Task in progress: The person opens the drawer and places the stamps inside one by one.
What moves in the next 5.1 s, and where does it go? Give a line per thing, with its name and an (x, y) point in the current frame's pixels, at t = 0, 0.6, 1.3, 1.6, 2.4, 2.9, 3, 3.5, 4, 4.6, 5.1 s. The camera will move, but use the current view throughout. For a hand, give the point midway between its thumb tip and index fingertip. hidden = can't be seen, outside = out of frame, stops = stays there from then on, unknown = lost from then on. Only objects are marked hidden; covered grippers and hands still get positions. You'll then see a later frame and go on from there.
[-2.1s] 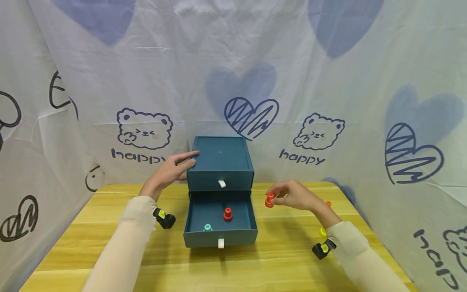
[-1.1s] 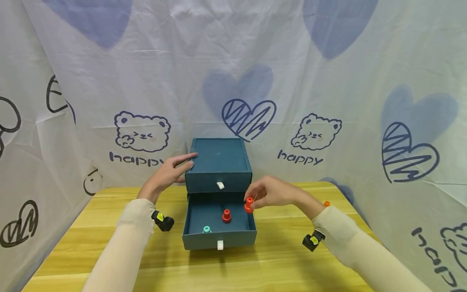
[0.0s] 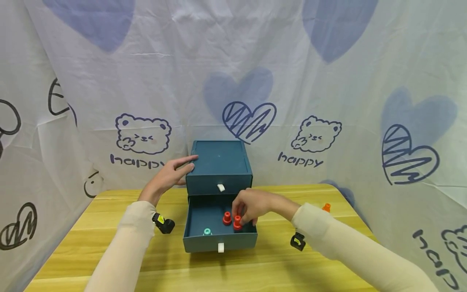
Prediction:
teal middle drawer: (220, 229) (220, 229) (220, 229) (220, 229) (220, 229) (220, 227) (220, 226) (219, 223) (216, 213) (211, 205) (216, 205)
right hand: (236, 218) (237, 214) (232, 228) (228, 240) (217, 250) (217, 243) (216, 242) (216, 236) (217, 221) (216, 206) (216, 208)

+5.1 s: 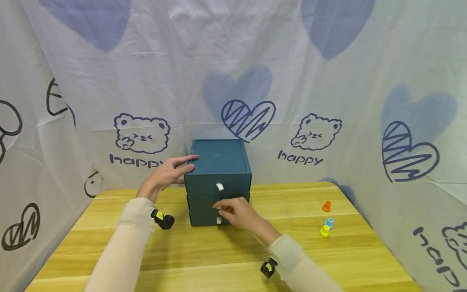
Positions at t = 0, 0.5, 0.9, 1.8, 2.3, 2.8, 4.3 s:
teal bottom drawer: (215, 220) (215, 220) (211, 220) (212, 220) (212, 220) (214, 222) (218, 232)
right hand: (216, 207) (217, 219) (217, 219) (218, 218) (218, 219) (219, 224) (218, 244)

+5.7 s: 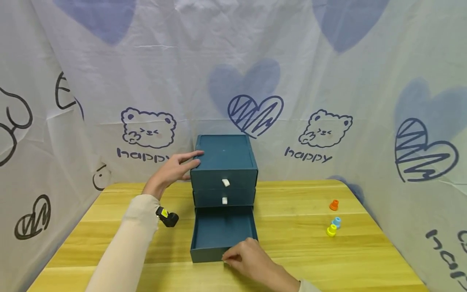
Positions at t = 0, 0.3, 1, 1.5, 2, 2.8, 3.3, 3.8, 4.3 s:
yellow stamp: (331, 230) (331, 230) (331, 230) (331, 230) (331, 230) (330, 232) (318, 231) (313, 230) (310, 231)
right hand: (222, 255) (225, 254) (269, 216) (296, 209) (315, 216) (325, 223) (314, 226) (309, 226) (305, 226)

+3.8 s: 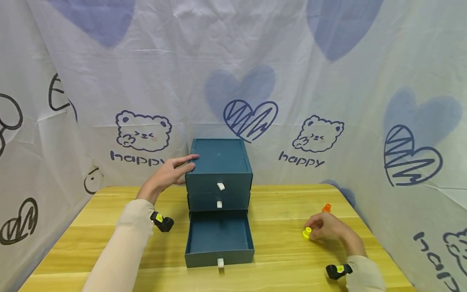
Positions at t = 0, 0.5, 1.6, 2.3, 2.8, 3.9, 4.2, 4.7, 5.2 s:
yellow stamp: (306, 233) (304, 233) (274, 222) (249, 223) (233, 226) (210, 236) (205, 239) (201, 247) (200, 248)
right hand: (303, 229) (299, 229) (271, 219) (247, 218) (231, 222) (209, 232) (204, 235) (202, 239) (203, 234)

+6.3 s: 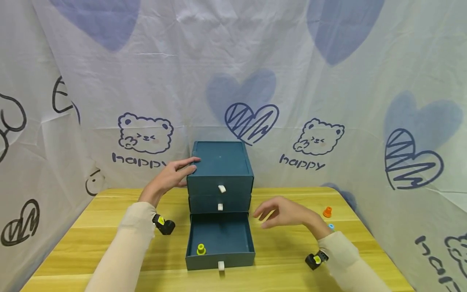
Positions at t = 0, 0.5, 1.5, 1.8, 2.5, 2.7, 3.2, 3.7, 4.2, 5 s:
light blue stamp: (331, 227) (331, 227) (331, 227) (329, 230) (328, 229) (328, 230) (328, 229) (323, 229) (323, 230) (314, 226)
right hand: (254, 218) (281, 212) (318, 221) (320, 224) (320, 225) (321, 224) (322, 224) (319, 227) (317, 225) (307, 221)

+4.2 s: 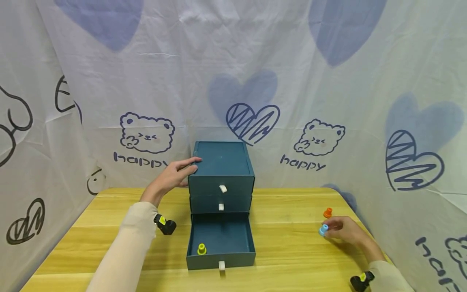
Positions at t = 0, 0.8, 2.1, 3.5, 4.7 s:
light blue stamp: (323, 230) (314, 226) (280, 221) (245, 227) (223, 230)
right hand: (317, 226) (307, 221) (274, 217) (241, 222) (220, 226)

